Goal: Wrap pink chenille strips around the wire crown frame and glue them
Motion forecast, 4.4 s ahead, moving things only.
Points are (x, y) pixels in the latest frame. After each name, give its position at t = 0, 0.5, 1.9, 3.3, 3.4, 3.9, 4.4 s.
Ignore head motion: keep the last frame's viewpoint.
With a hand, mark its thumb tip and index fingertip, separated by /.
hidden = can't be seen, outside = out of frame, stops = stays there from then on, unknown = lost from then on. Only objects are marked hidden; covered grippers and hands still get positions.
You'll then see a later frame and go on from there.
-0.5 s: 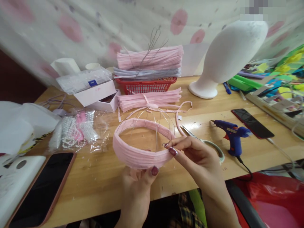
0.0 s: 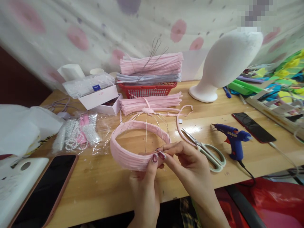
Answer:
pink chenille-wrapped wire crown frame: (140, 143) (139, 140) (139, 137) (139, 137) (140, 137) (146, 142) (148, 143)
scissors with pale green handles: (204, 149) (204, 149) (204, 149) (177, 174) (176, 171) stops
left hand: (156, 154)/(157, 153) (147, 150)/(146, 145) (150, 147)/(140, 134) (148, 142)/(144, 139) (152, 143)/(147, 141) (159, 150)/(155, 150) (162, 152)/(156, 147)
right hand: (162, 155)/(165, 158) (159, 151)/(158, 147) (154, 141)/(154, 147) (164, 194)/(181, 181) (163, 186)/(179, 177) (164, 189)/(178, 178) (168, 182)/(176, 178)

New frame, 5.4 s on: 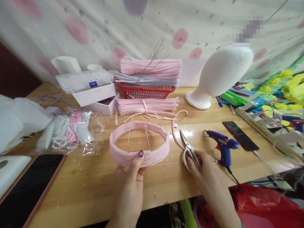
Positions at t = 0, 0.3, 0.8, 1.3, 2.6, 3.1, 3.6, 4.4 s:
pink chenille-wrapped wire crown frame: (140, 142) (142, 142) (141, 140) (138, 138) (140, 138) (139, 138) (141, 137) (143, 136)
blue hot glue gun: (223, 143) (223, 143) (223, 143) (223, 143) (223, 143) (226, 143) (222, 151) (207, 180)
left hand: (146, 155)/(132, 139) (153, 157)/(143, 140) (153, 151)/(153, 144) (145, 152)/(145, 146) (147, 150)/(141, 142) (148, 148)/(140, 145) (151, 147)/(142, 142) (158, 149)/(148, 145)
right hand: (190, 158)/(190, 156) (176, 156)/(174, 149) (158, 153)/(157, 155) (154, 152)/(154, 156) (166, 156)/(164, 151) (217, 145)/(224, 149) unknown

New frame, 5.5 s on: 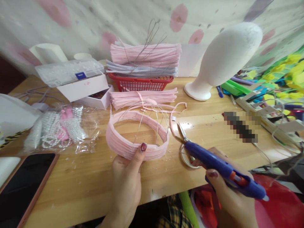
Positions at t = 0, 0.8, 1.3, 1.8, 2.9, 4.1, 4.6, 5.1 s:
pink chenille-wrapped wire crown frame: (137, 133) (139, 132) (137, 135) (137, 135) (135, 135) (136, 136) (150, 134) (150, 139)
blue hot glue gun: (226, 172) (229, 148) stops
left hand: (151, 145)/(141, 136) (149, 149)/(137, 133) (148, 148)/(140, 133) (146, 147)/(139, 131) (139, 144)/(135, 131) (148, 146)/(143, 133) (131, 163)/(122, 148) (146, 159)/(141, 145)

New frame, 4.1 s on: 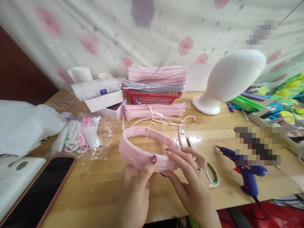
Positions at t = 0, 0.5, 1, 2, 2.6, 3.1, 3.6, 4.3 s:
pink chenille-wrapped wire crown frame: (149, 147) (161, 146) (163, 151) (156, 157) (153, 154) (155, 154) (158, 151) (160, 151)
left hand: (161, 157)/(155, 145) (145, 173)/(139, 157) (159, 170)/(155, 156) (141, 159)/(144, 167) (131, 162)/(136, 156) (103, 153)/(109, 162) (90, 162)/(92, 165) (146, 173)/(152, 169)
right hand: (170, 165)/(169, 153) (183, 163)/(188, 150) (182, 169)/(186, 156) (173, 180)/(174, 169) (169, 179)/(165, 175) (169, 180)/(164, 179) (173, 174)/(168, 171) (172, 176)/(167, 174)

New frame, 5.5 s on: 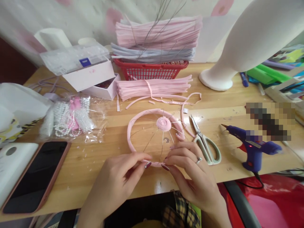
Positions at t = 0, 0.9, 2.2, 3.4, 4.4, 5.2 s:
pink chenille-wrapped wire crown frame: (156, 137) (156, 136) (153, 138) (151, 137) (157, 144) (162, 138)
left hand: (144, 162)/(150, 162) (144, 163)/(147, 166) (156, 164)/(159, 162) (153, 161)/(158, 161) (130, 170)/(129, 178) (154, 143)/(162, 146)
right hand: (170, 162)/(164, 164) (173, 170)/(164, 168) (167, 158)/(161, 156) (191, 155)/(184, 152) (187, 160)/(185, 158) (165, 152)/(162, 157)

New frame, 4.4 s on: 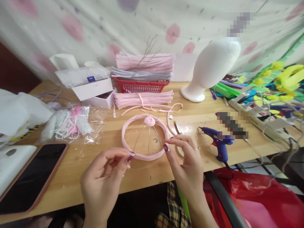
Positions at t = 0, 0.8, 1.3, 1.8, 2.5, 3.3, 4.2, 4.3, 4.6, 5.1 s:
pink chenille-wrapped wire crown frame: (146, 137) (150, 133) (151, 131) (152, 130) (153, 129) (151, 128) (152, 128) stops
left hand: (126, 154)/(125, 158) (144, 137)/(150, 138) (143, 137)/(150, 140) (144, 136)/(149, 141) (148, 136)/(149, 137) (141, 133)/(145, 131) (143, 136)/(149, 138) (144, 136)/(148, 139) (144, 136)/(147, 145) (144, 137)/(151, 138)
right hand: (168, 147)/(166, 144) (153, 144)/(150, 148) (151, 145)/(147, 147) (153, 144)/(149, 146) (153, 144)/(150, 149) (154, 144)/(150, 147) (153, 146)/(150, 149) stops

